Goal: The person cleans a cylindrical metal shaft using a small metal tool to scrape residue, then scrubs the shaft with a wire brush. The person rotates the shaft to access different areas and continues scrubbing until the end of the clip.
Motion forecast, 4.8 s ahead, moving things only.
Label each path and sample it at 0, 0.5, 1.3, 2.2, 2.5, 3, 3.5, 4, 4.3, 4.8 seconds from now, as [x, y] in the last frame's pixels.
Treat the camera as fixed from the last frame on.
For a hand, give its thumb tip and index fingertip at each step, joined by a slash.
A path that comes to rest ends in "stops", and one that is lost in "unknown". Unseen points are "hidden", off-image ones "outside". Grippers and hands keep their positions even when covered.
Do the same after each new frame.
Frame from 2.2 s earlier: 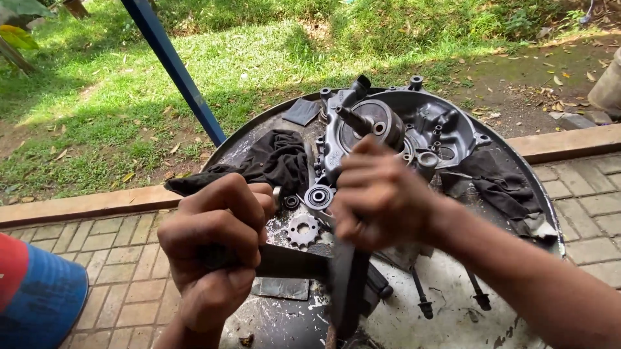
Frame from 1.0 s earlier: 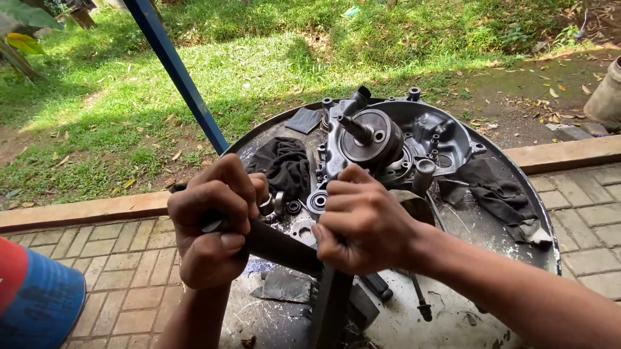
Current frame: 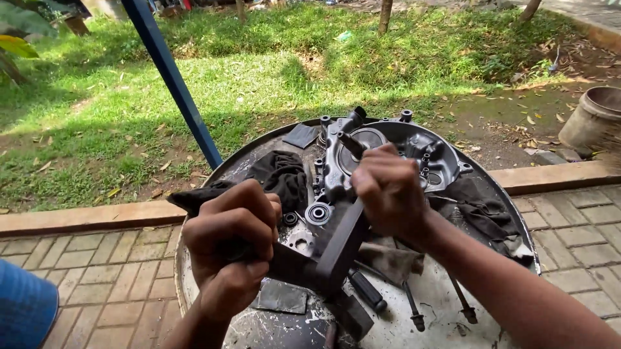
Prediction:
cylindrical metal shaft: [286, 265] [294, 276] [294, 280] [298, 280] [296, 277] [286, 286] [306, 296] [303, 303] [302, 295] [291, 272]
wire brush with dark handle: [351, 233] [341, 273] [329, 314] [355, 252] [351, 247] [333, 306] [362, 262] [356, 301] [358, 267] [359, 274]
left hand: [263, 273]/[270, 259] [229, 283]/[285, 273] [241, 296]/[285, 283] [265, 277]/[295, 280] [247, 271]/[292, 270] [256, 283]/[295, 283] [265, 299]/[314, 293] [251, 300]/[299, 290] [231, 288]/[291, 288] [315, 307]/[314, 327]
right hand: [361, 175]/[376, 202] [354, 205]/[364, 229] [328, 258]/[339, 272] [377, 179]/[367, 208] [366, 181]/[365, 208] [333, 234]/[348, 260] [374, 192]/[365, 218] [353, 245]/[346, 259] [371, 195]/[366, 219] [366, 202]/[362, 231]

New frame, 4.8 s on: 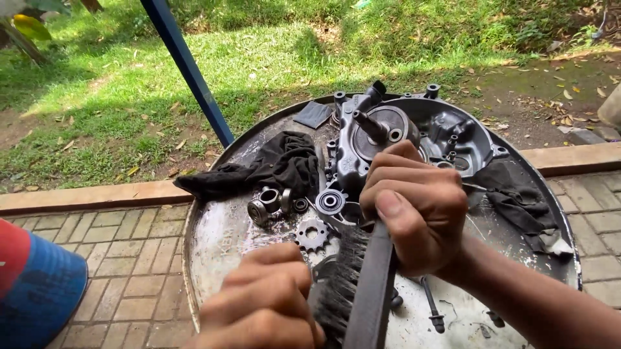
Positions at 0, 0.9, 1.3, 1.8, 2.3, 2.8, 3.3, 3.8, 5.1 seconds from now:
cylindrical metal shaft: [292, 279] [281, 241] [281, 223] [278, 213] [277, 211] [274, 228] [272, 230] [272, 229] [271, 259]
wire brush with dark handle: [372, 276] [373, 200] [374, 212] [375, 212] [376, 213] [378, 213] [379, 213] [378, 212] [361, 190]
left hand: [317, 328]/[318, 341] [184, 197]/[232, 193] [195, 145]/[231, 155] [206, 135]/[229, 148] [213, 132]/[234, 152] [189, 140]/[228, 176] [179, 142]/[227, 179] [184, 143]/[234, 169] [165, 185]/[235, 209]
right hand: [382, 195]/[376, 226] [379, 139]/[412, 168] [369, 154]/[402, 174] [368, 158]/[397, 176] [370, 162]/[403, 180] [366, 168]/[396, 183] [368, 169]/[404, 185] [368, 170]/[394, 183] [371, 137]/[394, 167]

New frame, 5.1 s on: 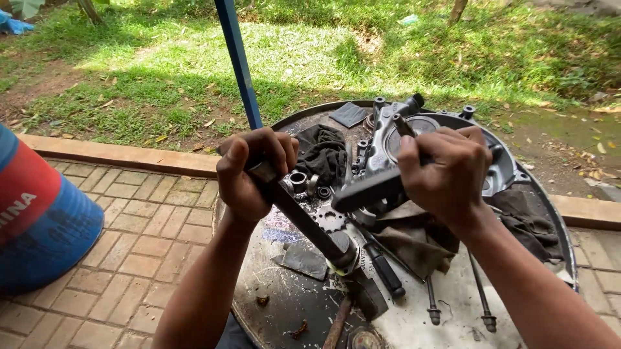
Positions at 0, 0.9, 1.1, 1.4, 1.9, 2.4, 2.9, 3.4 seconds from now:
cylindrical metal shaft: [304, 221] [299, 212] [304, 208] [324, 208] [323, 207] [321, 215] stops
wire brush with dark handle: [386, 185] [341, 245] [384, 186] [397, 195] [396, 202] stops
left hand: [235, 138]/[280, 174] [246, 142]/[283, 172] [264, 130]/[283, 154] [287, 129]/[303, 155] [266, 125]/[301, 159] [266, 138]/[302, 165] [256, 147]/[291, 170] [251, 142]/[292, 168]
right hand: [407, 139]/[421, 170] [364, 193]/[377, 216] [420, 146]/[425, 185] [419, 144]/[443, 179] [402, 157]/[428, 182] [404, 157]/[423, 175] [403, 158]/[420, 175] [402, 161]/[412, 173]

